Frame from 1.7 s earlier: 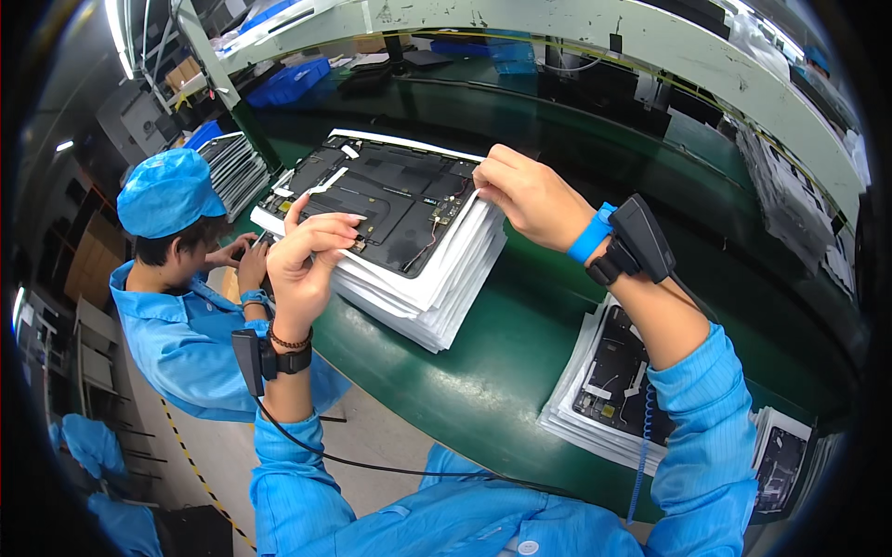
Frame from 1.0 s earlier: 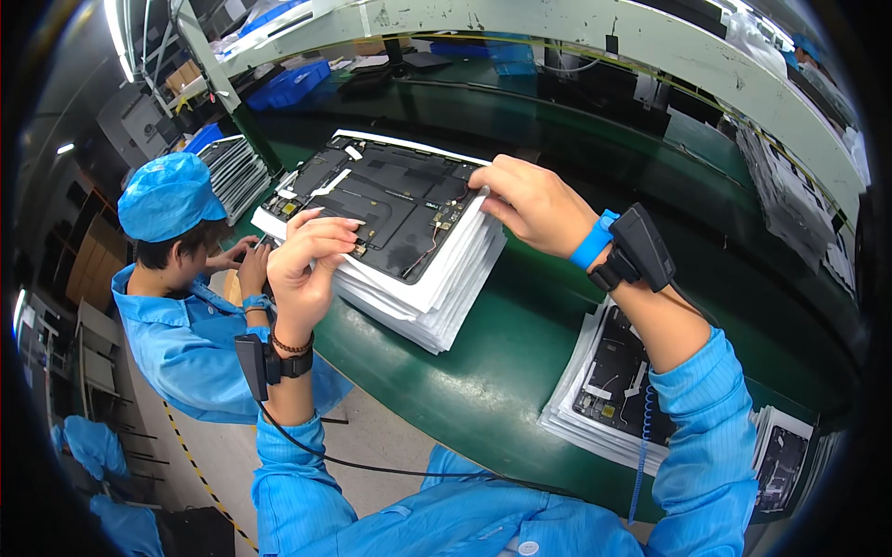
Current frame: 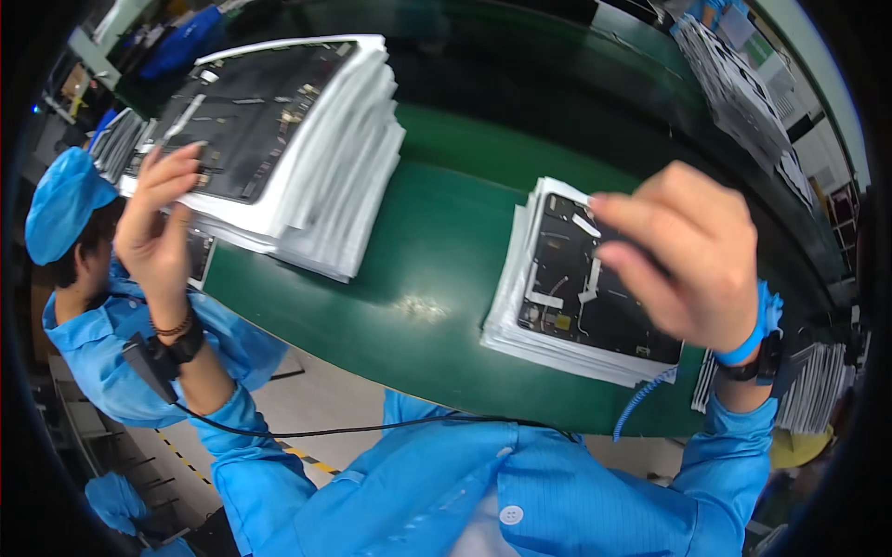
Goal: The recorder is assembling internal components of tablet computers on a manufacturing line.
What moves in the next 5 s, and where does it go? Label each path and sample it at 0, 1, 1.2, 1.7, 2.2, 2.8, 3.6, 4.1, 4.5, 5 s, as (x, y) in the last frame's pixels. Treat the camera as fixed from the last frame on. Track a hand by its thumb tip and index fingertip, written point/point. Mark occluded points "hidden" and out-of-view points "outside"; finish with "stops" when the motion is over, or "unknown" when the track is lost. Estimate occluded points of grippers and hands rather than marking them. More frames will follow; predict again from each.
left hand: (192, 195)/(195, 177) (387, 350)/(380, 326) (498, 355)/(514, 337) (520, 348)/(524, 329) (524, 349)/(525, 326) (515, 314)/(528, 295) (516, 311)/(522, 300) (541, 315)/(533, 318) stops
right hand: (610, 249)/(604, 208) (545, 302)/(549, 297) (544, 302)/(548, 298) (545, 319)/(552, 300) (548, 313)/(551, 303) (549, 316)/(552, 305) (548, 306)/(551, 296) (549, 316)/(550, 306) stops

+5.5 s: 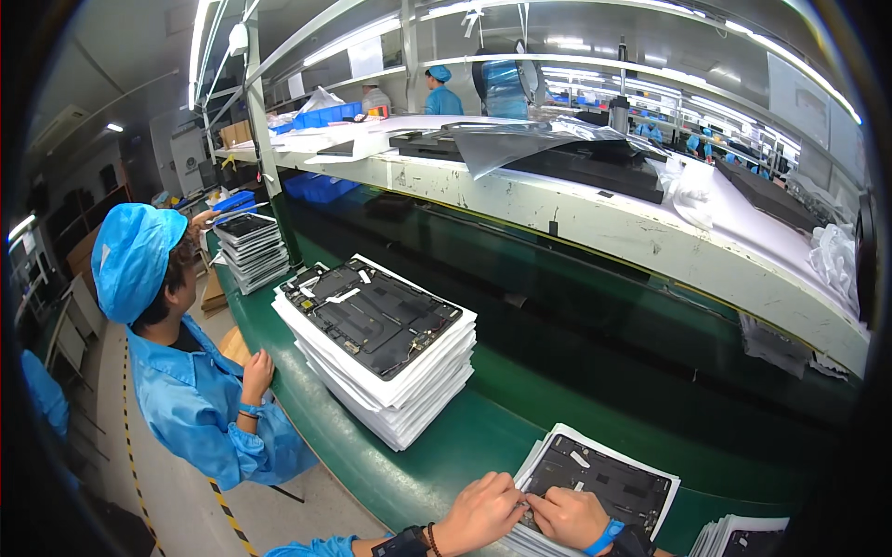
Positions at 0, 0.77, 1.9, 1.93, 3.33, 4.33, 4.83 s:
left hand: (524, 508)/(515, 507) (523, 515)/(517, 499) (522, 515)/(510, 496) (522, 515)/(509, 496) (523, 510)/(509, 494) (516, 517)/(507, 497) (506, 530)/(492, 498)

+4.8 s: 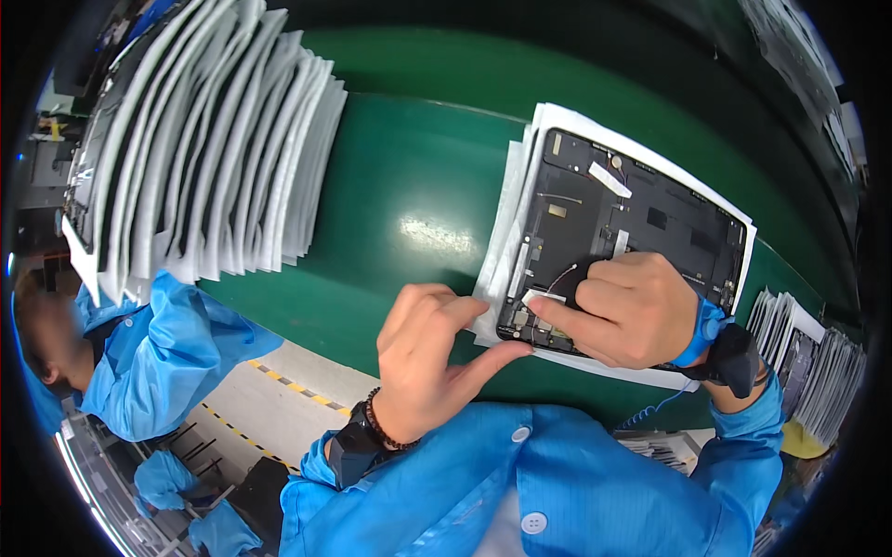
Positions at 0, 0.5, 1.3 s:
left hand: (526, 351)/(483, 312) (520, 349)/(501, 336) (444, 401)/(427, 399)
right hand: (579, 324)/(543, 297) (580, 326)/(553, 298) (624, 387)/(595, 357)

